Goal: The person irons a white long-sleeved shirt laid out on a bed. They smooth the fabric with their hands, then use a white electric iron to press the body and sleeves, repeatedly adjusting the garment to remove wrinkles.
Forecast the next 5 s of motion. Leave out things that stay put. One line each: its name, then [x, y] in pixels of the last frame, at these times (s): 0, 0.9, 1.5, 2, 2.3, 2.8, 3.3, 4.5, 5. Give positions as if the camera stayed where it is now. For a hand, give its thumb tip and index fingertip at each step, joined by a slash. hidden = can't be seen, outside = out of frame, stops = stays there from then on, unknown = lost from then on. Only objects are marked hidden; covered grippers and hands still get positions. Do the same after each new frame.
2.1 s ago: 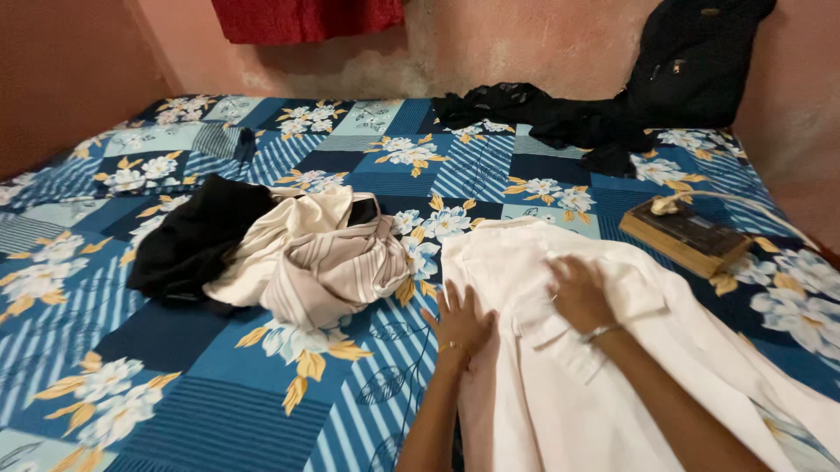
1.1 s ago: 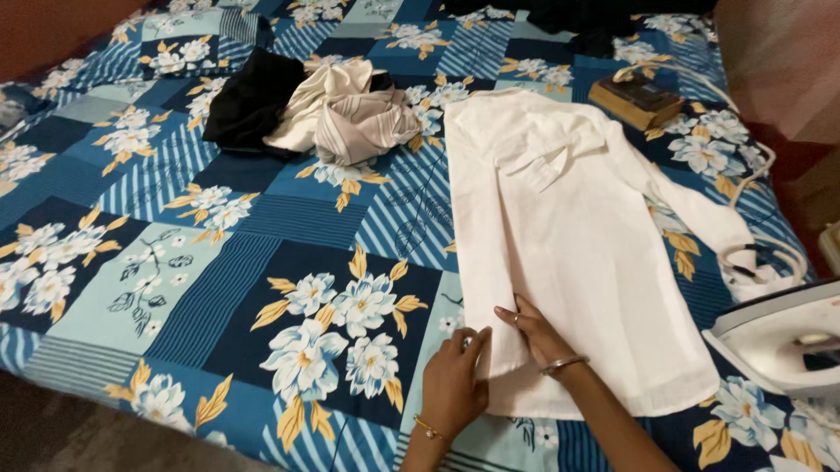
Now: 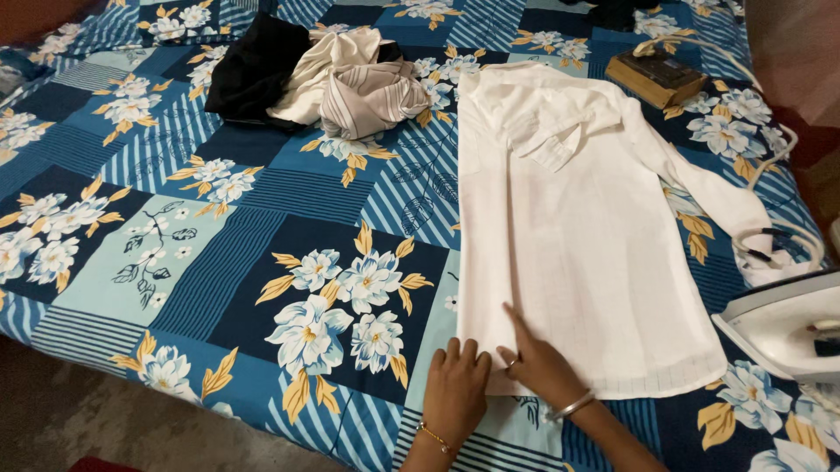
white electric iron: [794, 328] [794, 328] [827, 304] [766, 257] [555, 245] [515, 306] [496, 285] [521, 303] [495, 227]
left hand: [477, 381]/[482, 370] [560, 338]/[559, 284] [830, 395]/outside [776, 357]/[819, 298] [586, 312]/[593, 273] [484, 356]/[480, 331] [483, 366]/[490, 353] [489, 296]/[487, 260] [504, 291]/[478, 257]
right hand: [500, 351]/[507, 305] [574, 342]/[577, 300] [808, 372]/outside [763, 318]/[793, 300] [595, 291]/[615, 256] [515, 291]/[508, 252] [491, 265]/[480, 226] [516, 272]/[511, 230] [483, 198]/[481, 171]

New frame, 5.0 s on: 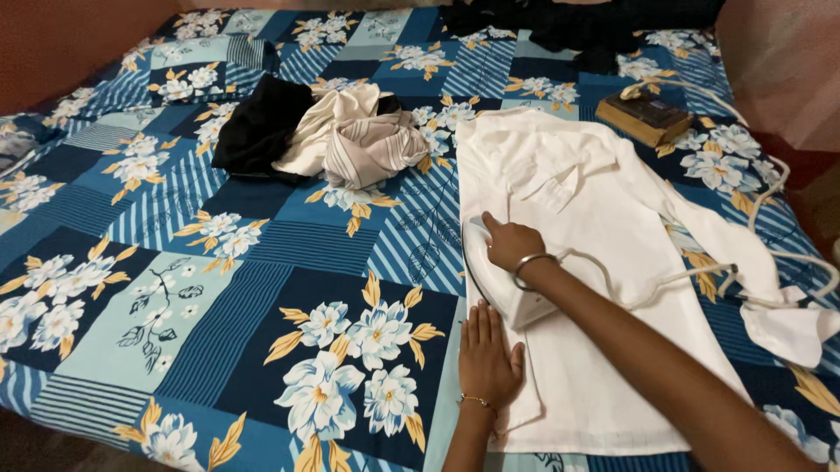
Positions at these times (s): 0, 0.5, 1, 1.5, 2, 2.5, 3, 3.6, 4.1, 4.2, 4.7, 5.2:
white electric iron: [503, 273] [504, 270] [500, 255] [482, 196] [483, 201] [471, 163] [487, 185] [508, 217] [484, 194] [497, 211] [497, 240] [514, 274]
left hand: [518, 344]/[488, 308] [525, 358]/[490, 320] [501, 322]/[478, 288] [504, 279]/[476, 248] [494, 262]/[467, 234] [511, 248]/[474, 220] [510, 243]/[474, 216] [516, 247]/[469, 220] [507, 244]/[467, 218] [505, 249]/[466, 222] [518, 294]/[468, 261] [515, 308]/[465, 273]
right hand: [489, 245]/[485, 217] [489, 244]/[485, 214] [490, 230]/[486, 199] [471, 170]/[470, 148] [473, 174]/[470, 154] [461, 134]/[462, 119] [479, 156]/[475, 139] [494, 191]/[485, 169] [471, 172]/[464, 150] [484, 185]/[476, 162] [484, 217]/[472, 191] [497, 251]/[480, 223]

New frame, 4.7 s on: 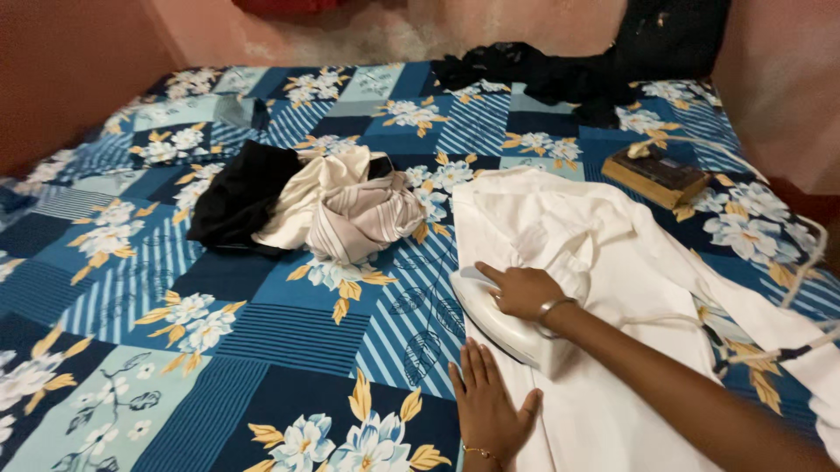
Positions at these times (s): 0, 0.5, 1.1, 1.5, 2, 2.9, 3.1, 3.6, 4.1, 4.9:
white electric iron: [509, 319] [531, 364] [534, 385] [512, 396] outside outside [517, 471] outside outside [561, 449]
left hand: [538, 388]/[477, 346] [536, 408]/[475, 362] [555, 457]/[488, 404] outside/[492, 436] outside outside outside outside outside outside
right hand: [494, 293]/[479, 263] [511, 337]/[489, 302] [516, 360]/[494, 321] [502, 372]/[483, 329] [548, 467]/[511, 410] outside/[516, 429] [507, 447]/[482, 392] outside outside [547, 422]/[529, 370]

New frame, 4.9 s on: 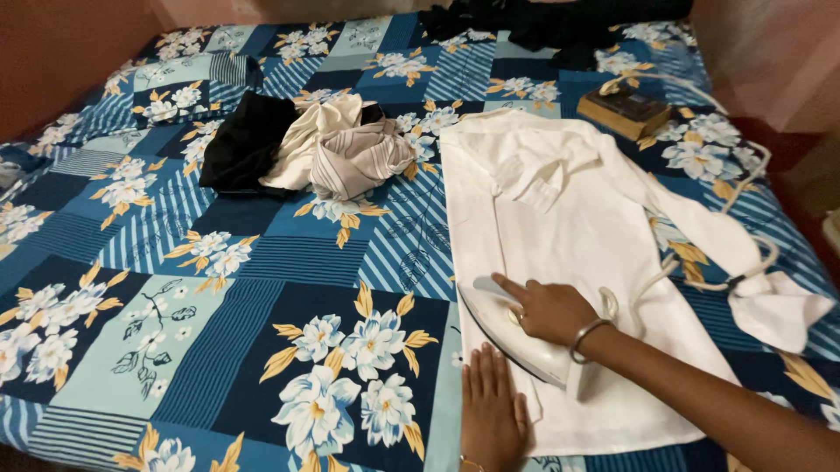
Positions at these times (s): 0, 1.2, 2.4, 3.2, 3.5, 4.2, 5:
white electric iron: [522, 330] [482, 269] [477, 229] [506, 286] [492, 270] [479, 300] [518, 363]
left hand: [521, 398]/[495, 356] [517, 390]/[492, 350] [494, 292]/[461, 263] [514, 364]/[470, 325] [510, 355]/[465, 321] [525, 394]/[468, 352] [528, 432]/[476, 383]
right hand: [511, 311]/[497, 274] [468, 247]/[459, 218] [466, 204]/[460, 179] [493, 263]/[482, 229] [479, 251]/[464, 221] [467, 282]/[454, 249] [511, 349]/[484, 307]

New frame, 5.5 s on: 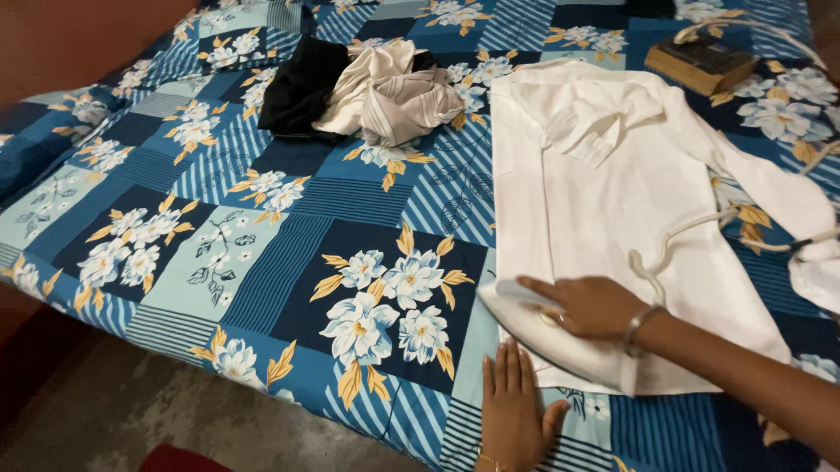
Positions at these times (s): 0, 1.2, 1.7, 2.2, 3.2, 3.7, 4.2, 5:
white long-sleeved shirt: [619, 210] [619, 210] [619, 210] [619, 210] [583, 193] [603, 197] [608, 227] [615, 218]
white electric iron: [558, 334] outside outside outside stops
left hand: [567, 399]/[518, 351] outside outside outside/[812, 293] [540, 132]/[525, 128] [521, 195]/[512, 183] [508, 316]/[504, 312] [508, 327]/[490, 304]
right hand: [543, 315]/[517, 275] outside outside [803, 323]/outside [572, 153]/[567, 146] [596, 190]/[584, 185] [587, 290]/[583, 270] [566, 304]/[562, 291]

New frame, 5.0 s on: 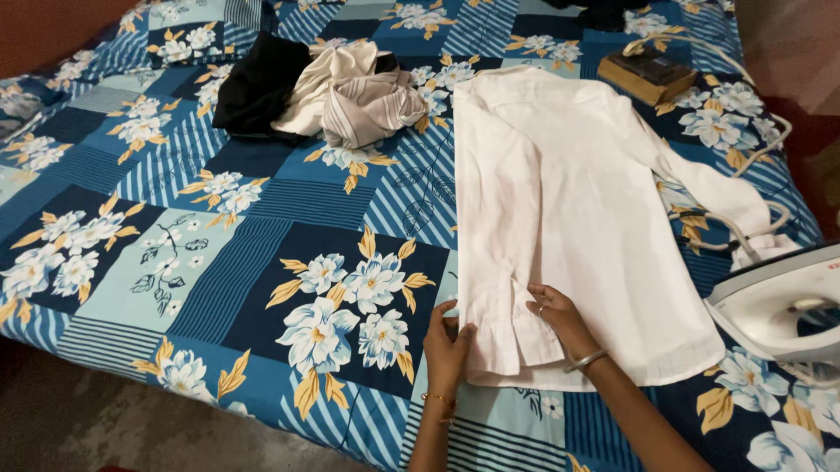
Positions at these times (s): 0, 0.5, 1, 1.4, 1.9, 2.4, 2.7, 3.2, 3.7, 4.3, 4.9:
left hand: [471, 325]/[454, 303] [474, 335]/[462, 320] [473, 311]/[458, 313] [468, 257]/[459, 262] [465, 243]/[453, 247] [463, 245]/[451, 235] [474, 279]/[458, 255] [524, 366]/[493, 314] [491, 360]/[485, 343] [501, 357]/[498, 353] [522, 372]/[518, 369]
right hand: [527, 303]/[524, 290] [532, 317]/[530, 308] [533, 314]/[537, 312] [534, 267]/[538, 264] [530, 251]/[535, 246] [521, 256]/[527, 237] [512, 301]/[512, 268] [529, 345]/[527, 311] [525, 376]/[515, 351] [532, 380]/[523, 365] [534, 371]/[537, 358]

